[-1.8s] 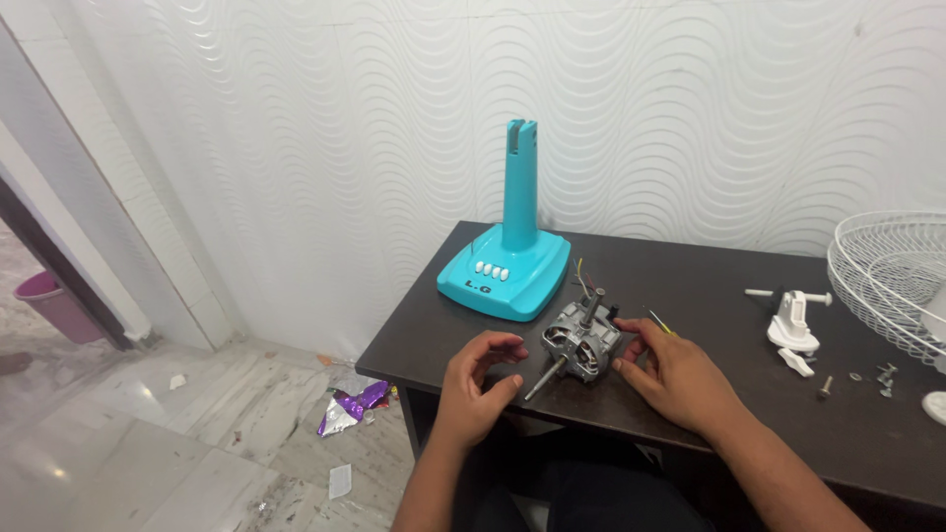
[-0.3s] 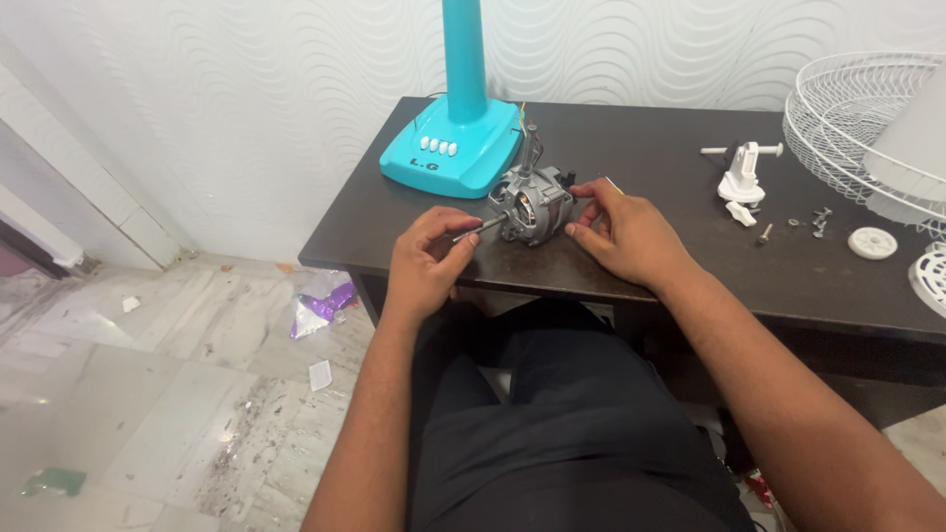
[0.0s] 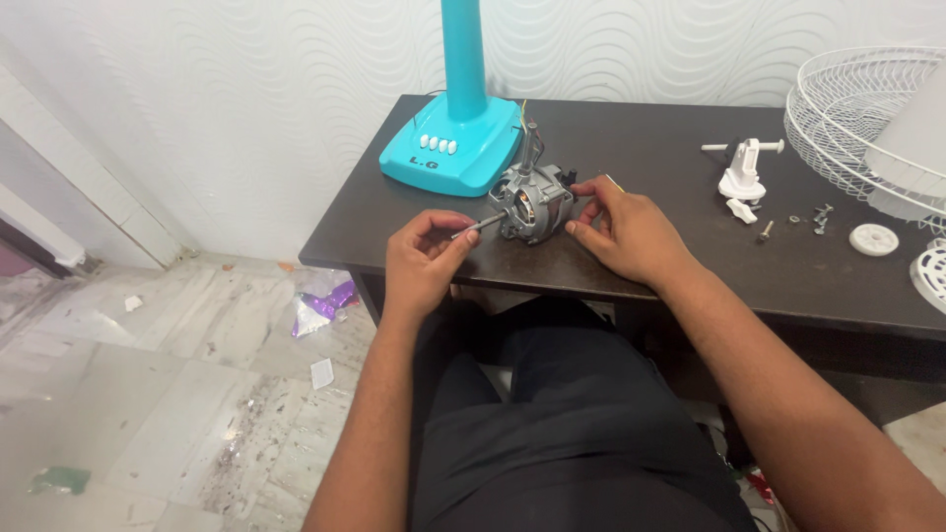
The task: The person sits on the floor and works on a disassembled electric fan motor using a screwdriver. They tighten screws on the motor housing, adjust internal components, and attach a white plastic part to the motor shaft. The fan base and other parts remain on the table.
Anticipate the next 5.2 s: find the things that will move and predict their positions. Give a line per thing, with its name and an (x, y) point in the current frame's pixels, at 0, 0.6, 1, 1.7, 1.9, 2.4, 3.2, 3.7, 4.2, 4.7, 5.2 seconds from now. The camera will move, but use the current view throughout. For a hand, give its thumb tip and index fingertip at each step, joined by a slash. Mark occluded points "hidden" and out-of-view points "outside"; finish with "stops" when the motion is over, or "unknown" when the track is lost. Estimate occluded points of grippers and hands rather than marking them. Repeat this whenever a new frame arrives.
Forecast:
gray metal fan motor: (534, 202) (532, 185) (533, 199) (536, 201) (538, 199) (548, 185) (550, 180) (557, 181) (557, 177) (556, 178) (558, 185)
left hand: (471, 232)/(466, 221) (460, 210)/(459, 214) (468, 254)/(462, 228) (466, 247)/(455, 230) (472, 250)/(462, 234) (505, 249)/(498, 219) (512, 247)/(497, 229) (521, 246)/(509, 242) (509, 229)/(501, 220) (541, 192)/(502, 140) (564, 197)/(522, 145)
right hand: (574, 228)/(580, 192) (571, 219)/(572, 182) (568, 223)/(572, 185) (568, 224)/(576, 188) (569, 223)/(579, 185) (572, 226)/(590, 157) (571, 228)/(582, 165) (573, 232)/(590, 166) (576, 227)/(578, 166) (582, 213)/(576, 192) (648, 177)/(651, 164)

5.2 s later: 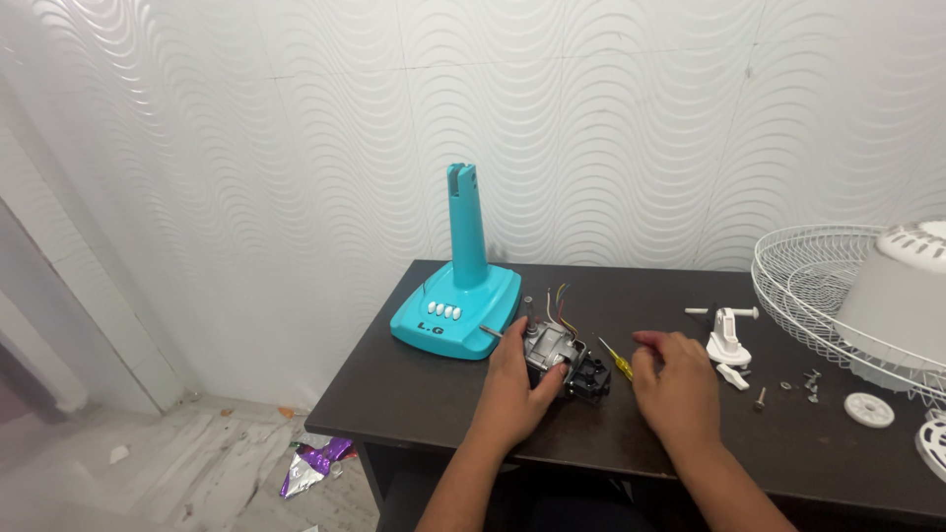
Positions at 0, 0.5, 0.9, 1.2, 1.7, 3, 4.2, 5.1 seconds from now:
gray metal fan motor: (554, 356) (555, 361) (550, 360) (550, 366) (549, 361) (552, 364) (555, 378) (553, 377)
yellow-handled screwdriver: (621, 364) (635, 340) (617, 435) (620, 438) (618, 433) (621, 429) (671, 398) (646, 427)
left hand: (560, 369)/(520, 319) (559, 373)/(522, 322) (556, 376)/(518, 325) (558, 378)/(516, 328) (558, 379)/(519, 330) (558, 380)/(525, 326) (557, 396)/(549, 339) (561, 402)/(551, 341)
right hand: (637, 349)/(638, 335) (636, 351)/(648, 351) (618, 438)/(622, 421) (614, 440)/(622, 424) (610, 441)/(619, 424) (621, 438)/(621, 407) (676, 411)/(663, 389) (650, 441)/(646, 420)

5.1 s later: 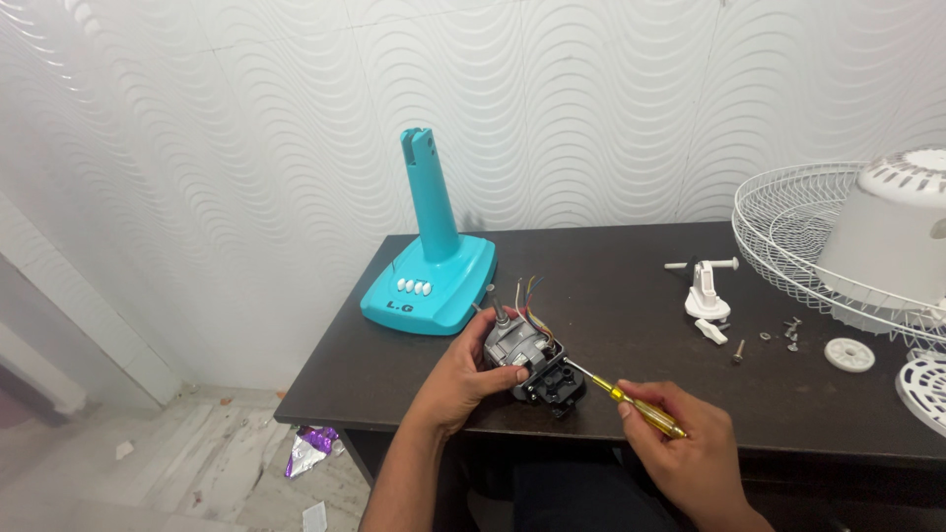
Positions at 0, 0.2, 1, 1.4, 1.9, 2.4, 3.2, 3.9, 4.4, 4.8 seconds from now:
gray metal fan motor: (520, 352) (521, 354) (524, 350) (527, 356) (526, 356) (526, 358) (539, 350) (540, 348) (534, 342) (541, 336)
yellow-handled screwdriver: (621, 396) (621, 396) (605, 370) (607, 369) (654, 319) (631, 329) (633, 314) (626, 313) stops
left hand: (528, 377)/(519, 314) (530, 378)/(519, 315) (532, 377)/(516, 320) (534, 380)/(518, 322) (535, 385)/(518, 324) (536, 387)/(522, 323) (542, 375)/(512, 311) (520, 352)/(515, 311) (530, 359)/(505, 305) (507, 338)/(497, 311)
right hand: (625, 410)/(622, 389) (623, 408)/(620, 385) (630, 378)/(604, 383) (632, 374)/(608, 394) (684, 335)/(670, 334) (626, 348)/(623, 326) (633, 323)/(639, 310) (609, 356)/(611, 351) stops

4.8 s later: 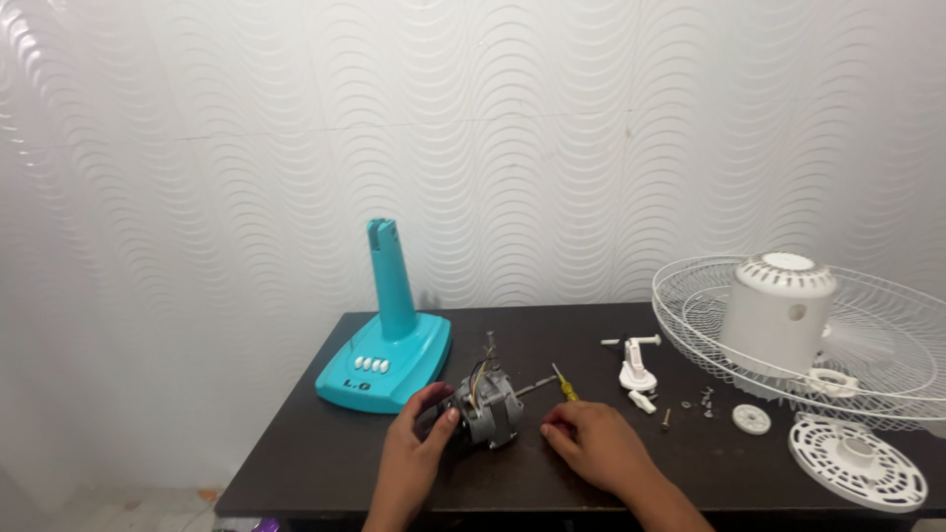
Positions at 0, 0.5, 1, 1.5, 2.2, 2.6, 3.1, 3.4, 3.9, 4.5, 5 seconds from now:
left hand: (455, 412)/(446, 386) (449, 435)/(440, 386) (449, 429)/(438, 387) (449, 428)/(438, 391) (445, 417)/(438, 391) (443, 406)/(442, 398) stops
right hand: (546, 430)/(549, 424) (547, 432)/(550, 428) (549, 425)/(551, 414) (552, 430)/(550, 411) (564, 417)/(558, 400) (563, 412)/(557, 398) (569, 401)/(563, 395) (559, 418)/(559, 402) stops

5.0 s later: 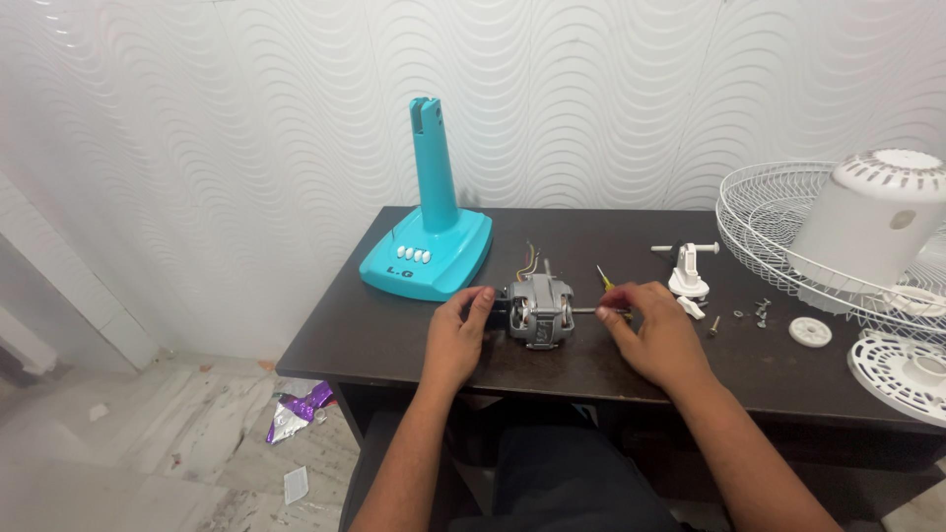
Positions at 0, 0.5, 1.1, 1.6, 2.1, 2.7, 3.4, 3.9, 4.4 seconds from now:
left hand: (490, 289)/(491, 293) (487, 285)/(493, 302) (488, 290)/(494, 307) (494, 320)/(484, 288) (498, 318)/(487, 291) stops
right hand: (605, 315)/(608, 300) (618, 312)/(621, 285) (618, 320)/(623, 304) (623, 307)/(623, 294) (625, 317)/(628, 307) (634, 314)/(635, 309) (631, 318)/(633, 323) (628, 321)/(629, 318) (685, 274)/(684, 272)

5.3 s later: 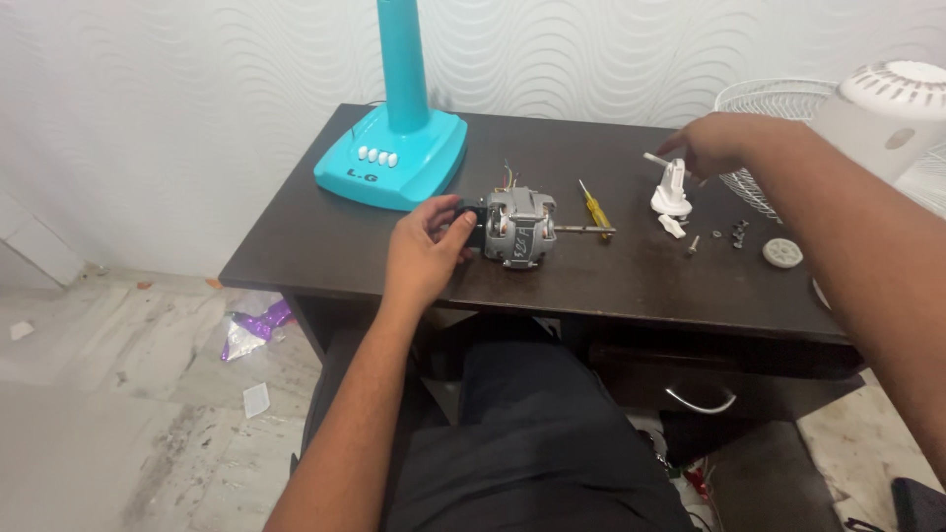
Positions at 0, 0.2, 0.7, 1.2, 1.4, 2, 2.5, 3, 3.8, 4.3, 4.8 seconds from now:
gray metal fan motor: (517, 228) (515, 224) (511, 223) (519, 222) (520, 210) (507, 204) stops
white plastic pin with black fitting: (668, 161) (666, 151) (668, 129) (589, 118) (507, 222) (493, 292) (490, 259) (472, 259) (472, 250) (472, 253) (462, 250)
left hand: (468, 216)/(457, 199) (469, 212)/(456, 196) (464, 210)/(452, 192) (436, 197)/(466, 204) (431, 206)/(454, 201) (483, 268)/(480, 245) (464, 272)/(454, 239) (461, 274)/(457, 253) (453, 254)/(451, 249) (459, 262)/(430, 215) (471, 250)/(466, 191)
right hand: (702, 181)/(658, 154) (699, 186)/(656, 152) (680, 141)/(667, 137) (584, 167)/(588, 111) (518, 259)/(510, 206) (499, 316)/(499, 279) (498, 294)/(505, 264) (486, 291)/(479, 267) (481, 284)/(474, 262) (481, 287)/(476, 264) (466, 287)/(477, 261)

